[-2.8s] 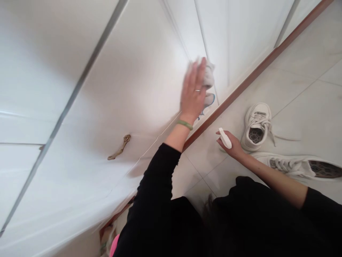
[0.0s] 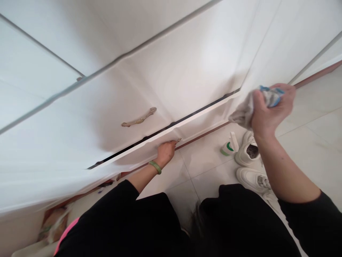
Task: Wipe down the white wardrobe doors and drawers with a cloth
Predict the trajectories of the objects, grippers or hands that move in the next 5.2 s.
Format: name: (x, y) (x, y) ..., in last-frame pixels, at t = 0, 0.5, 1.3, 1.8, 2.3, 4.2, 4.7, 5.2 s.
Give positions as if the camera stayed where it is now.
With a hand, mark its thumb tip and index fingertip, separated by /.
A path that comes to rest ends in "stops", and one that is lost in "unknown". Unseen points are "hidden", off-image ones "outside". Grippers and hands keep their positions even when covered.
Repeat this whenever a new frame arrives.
grey and blue cloth: (255, 106) (230, 105) (213, 117) (231, 112) (234, 106) (226, 125) (216, 127) (220, 125)
left hand: (174, 145)/(176, 145) (174, 145)/(176, 146) (173, 146)/(176, 146) (173, 146)/(175, 146) (173, 146)/(175, 146) (224, 128)/(224, 123) (209, 125)/(211, 112) (209, 128)/(212, 112)
right hand: (251, 93)/(257, 91) (222, 100)/(225, 101) (214, 114)/(210, 110) (214, 113)/(209, 110) (236, 102)/(231, 97) unknown

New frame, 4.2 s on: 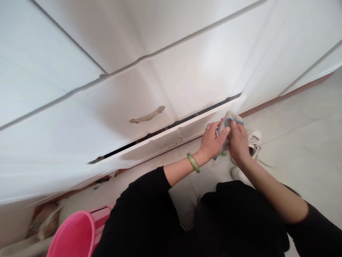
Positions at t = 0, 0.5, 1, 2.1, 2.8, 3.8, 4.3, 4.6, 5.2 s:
grey and blue cloth: (228, 126) (217, 127) (221, 126) (221, 128) (221, 128) (217, 122) (223, 129) (221, 129) (226, 132)
left hand: (226, 128)/(225, 124) (211, 126)/(213, 113) (211, 128)/(214, 113) (210, 128)/(215, 114) (210, 127)/(215, 114) stops

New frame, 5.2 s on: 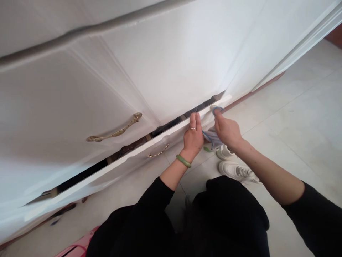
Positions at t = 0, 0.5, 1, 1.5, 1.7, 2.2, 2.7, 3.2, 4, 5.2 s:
grey and blue cloth: (213, 133) (210, 134) (207, 129) (213, 133) (213, 133) (209, 133) (214, 131) (218, 129) (200, 142) (163, 161)
left hand: (196, 130)/(197, 114) (196, 129)/(197, 112) (196, 129)/(197, 114) (196, 130)/(198, 113) (196, 130)/(198, 113) (196, 130)/(198, 114) (196, 130)/(198, 113) (195, 130)/(197, 113) (190, 149)/(199, 141) (149, 156)/(150, 149)
right hand: (215, 121)/(214, 112) (210, 125)/(207, 115) (212, 121)/(209, 110) (215, 124)/(211, 114) (215, 121)/(212, 111) (214, 120)/(211, 110) (218, 117)/(215, 107) (222, 112)/(222, 103) (199, 128)/(199, 116) (155, 159)/(163, 140)

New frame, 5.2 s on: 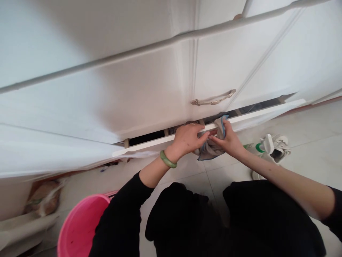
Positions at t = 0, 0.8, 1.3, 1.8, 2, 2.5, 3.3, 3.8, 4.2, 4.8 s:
grey and blue cloth: (214, 142) (229, 147) (232, 147) (226, 154) (228, 155) (222, 141) (175, 140) (152, 151) (122, 164) (124, 158)
white drawer with brass handle: (212, 128) (209, 130) (212, 130) (211, 133) (211, 133) (206, 133) (215, 133) (199, 138) (195, 138) (197, 136)
left hand: (207, 132)/(205, 128) (210, 126)/(214, 127) (209, 125)/(212, 128) (205, 144)/(209, 143) (200, 144)/(207, 139) (205, 128)/(209, 131) (159, 154)/(146, 146) (137, 160)/(118, 158) (134, 163)/(121, 157) unknown
right hand: (209, 137)/(216, 123) (228, 129)/(231, 133) (226, 131)/(227, 134) (221, 136)/(224, 139) (221, 138)/(223, 135) (217, 129)/(212, 128) (189, 144)/(170, 144) (164, 151)/(147, 154) (134, 162)/(122, 164) (132, 161)/(125, 162)

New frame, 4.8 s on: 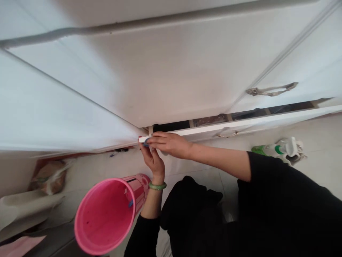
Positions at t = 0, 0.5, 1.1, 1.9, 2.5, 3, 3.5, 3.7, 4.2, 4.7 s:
grey and blue cloth: (149, 143) (239, 133) (254, 144) (257, 139) (256, 139) (257, 139) (255, 137) (254, 137) (254, 138) (254, 140)
white drawer with brass handle: (228, 129) (233, 126) (242, 130) (242, 134) (242, 134) (242, 134) (242, 135) (241, 135) (242, 137) (242, 139)
right hand: (157, 147)/(148, 147) (247, 130)/(234, 130) (263, 126)/(257, 126) (258, 124)/(253, 129) (257, 126)/(253, 130) (257, 125)/(253, 129) (250, 129)/(251, 129) (251, 129)/(250, 131) (252, 129)/(251, 132) (249, 133)/(249, 136)

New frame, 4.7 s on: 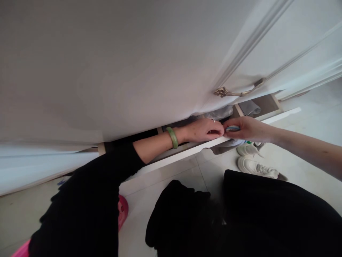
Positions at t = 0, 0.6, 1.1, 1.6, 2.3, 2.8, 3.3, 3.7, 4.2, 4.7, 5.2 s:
grey and blue cloth: (227, 141) (228, 142) (227, 143) (228, 143) (227, 144) (228, 144) (228, 145) (232, 146) stops
left hand: (217, 134)/(218, 140) (216, 137)/(217, 141) (216, 137)/(217, 141) (217, 138)/(219, 141) (218, 137)/(219, 141) (217, 139)/(218, 141) (220, 138)/(221, 141) (217, 141)/(219, 143) (220, 138)/(219, 143) (218, 140)/(218, 142) (223, 138)/(221, 142)
right hand: (223, 135)/(223, 136) (224, 135)/(223, 136) (224, 136)/(223, 136) (225, 135)/(224, 136) (224, 136)/(223, 137) (222, 137)/(224, 138) (220, 137)/(223, 139) (229, 139)/(228, 139) (226, 137)/(225, 137) (228, 138)/(228, 139) (229, 139)/(227, 139)

